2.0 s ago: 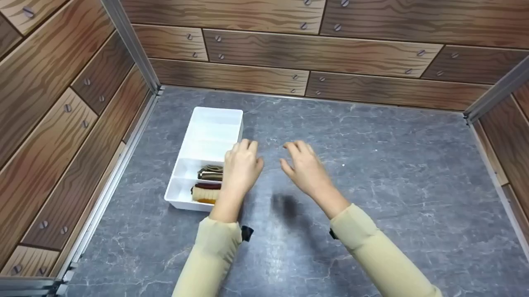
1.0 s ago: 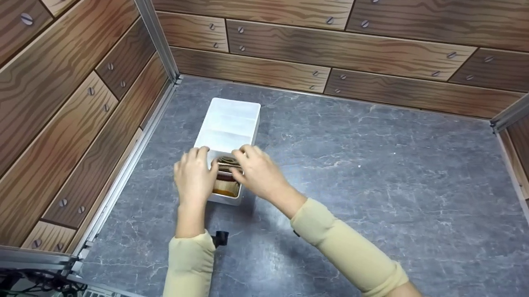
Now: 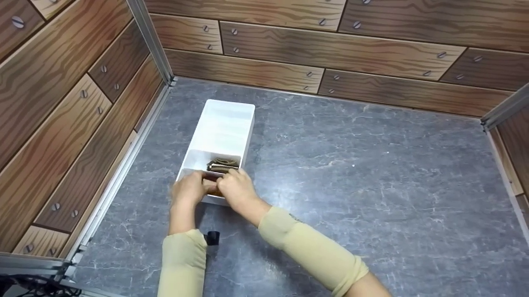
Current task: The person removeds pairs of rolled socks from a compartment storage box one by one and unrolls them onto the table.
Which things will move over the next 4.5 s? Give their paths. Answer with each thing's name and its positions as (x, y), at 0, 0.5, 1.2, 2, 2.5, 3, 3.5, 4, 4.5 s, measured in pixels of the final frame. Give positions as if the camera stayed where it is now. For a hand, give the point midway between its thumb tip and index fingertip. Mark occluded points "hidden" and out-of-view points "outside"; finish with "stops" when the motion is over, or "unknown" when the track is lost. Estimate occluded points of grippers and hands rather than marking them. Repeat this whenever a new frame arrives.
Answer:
beige sock with maroon, yellow and green stripes: (212, 186) (213, 186) (216, 186) (214, 182) (216, 170) (255, 155) (297, 166) (299, 184) (298, 185)
left hand: (222, 184) (222, 187) (220, 188) (218, 181) (219, 168) (257, 157) (297, 166) (301, 184) (299, 186)
right hand: (233, 189) (232, 189) (232, 188) (230, 185) (231, 175) (266, 164) (305, 173) (309, 189) (307, 190)

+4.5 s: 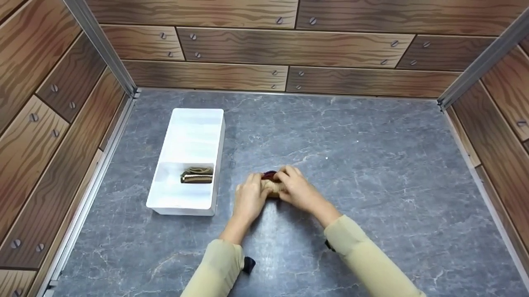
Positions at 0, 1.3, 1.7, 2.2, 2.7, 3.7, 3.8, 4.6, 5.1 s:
left hand: (275, 186) (275, 200) (275, 200) (275, 200) (273, 169) (281, 174) (281, 174) (279, 167) (282, 179)
right hand: (284, 188) (282, 168) (278, 169) (280, 192) (280, 197) stops

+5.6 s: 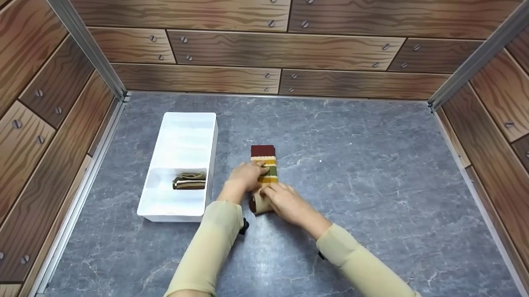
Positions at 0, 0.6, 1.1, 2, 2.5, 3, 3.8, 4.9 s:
left hand: (274, 180) (273, 179) (277, 185) (275, 184) (276, 184) (271, 176) (260, 185) (259, 179)
right hand: (271, 198) (274, 204) (274, 212) (281, 226) (282, 238) (278, 226) (280, 185) (275, 173)

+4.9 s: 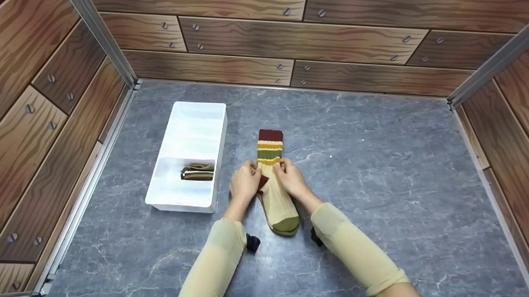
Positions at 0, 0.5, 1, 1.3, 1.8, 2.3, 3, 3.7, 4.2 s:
beige sock with maroon, yellow and green stripes: (272, 181) (280, 177) (302, 178) (303, 180) (302, 177) (302, 178) (288, 175) (273, 172) (273, 173)
beige sock with maroon, yellow and green stripes: hidden (269, 171) (269, 171) (269, 171) (273, 182) (272, 181) (254, 178) (245, 176) (244, 176)
left hand: (267, 172) (279, 163) (299, 166) (302, 172) (286, 177) (281, 183) (262, 176) (253, 173) (253, 173)
right hand: (284, 167) (292, 159) (313, 161) (317, 166) (307, 174) (299, 183) unknown

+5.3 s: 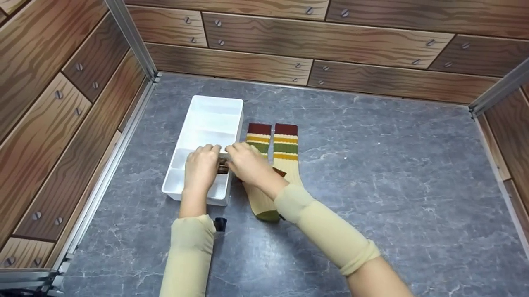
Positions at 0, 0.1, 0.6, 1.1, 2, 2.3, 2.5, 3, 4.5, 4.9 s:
brown, olive and white striped sock pair: (222, 165) (222, 165) (214, 162) (212, 161) (213, 163) (212, 160) (212, 159) (213, 155) (258, 147) (318, 150)
left hand: (228, 157) (225, 158) (218, 163) (216, 167) (216, 168) (216, 166) (216, 162) (217, 155) (250, 139) (309, 143)
right hand: (237, 161) (234, 163) (231, 168) (230, 168) (233, 169) (227, 169) (225, 167) (225, 160) (266, 153) (321, 155)

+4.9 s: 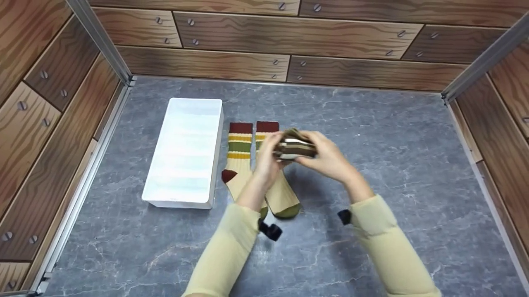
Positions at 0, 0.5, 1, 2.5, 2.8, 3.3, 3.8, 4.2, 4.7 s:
brown, olive and white striped sock pair: (294, 146) (313, 157) (312, 162) (313, 163) (313, 164) (313, 166) (313, 166) (311, 169) (314, 176)
left hand: (289, 139) (311, 150) (312, 155) (309, 164) (309, 166) (308, 166) (311, 171) (310, 168) (314, 179)
right hand: (302, 150) (323, 161) (322, 164) (324, 151) (324, 151) (315, 163) (315, 173) (318, 180) (319, 198)

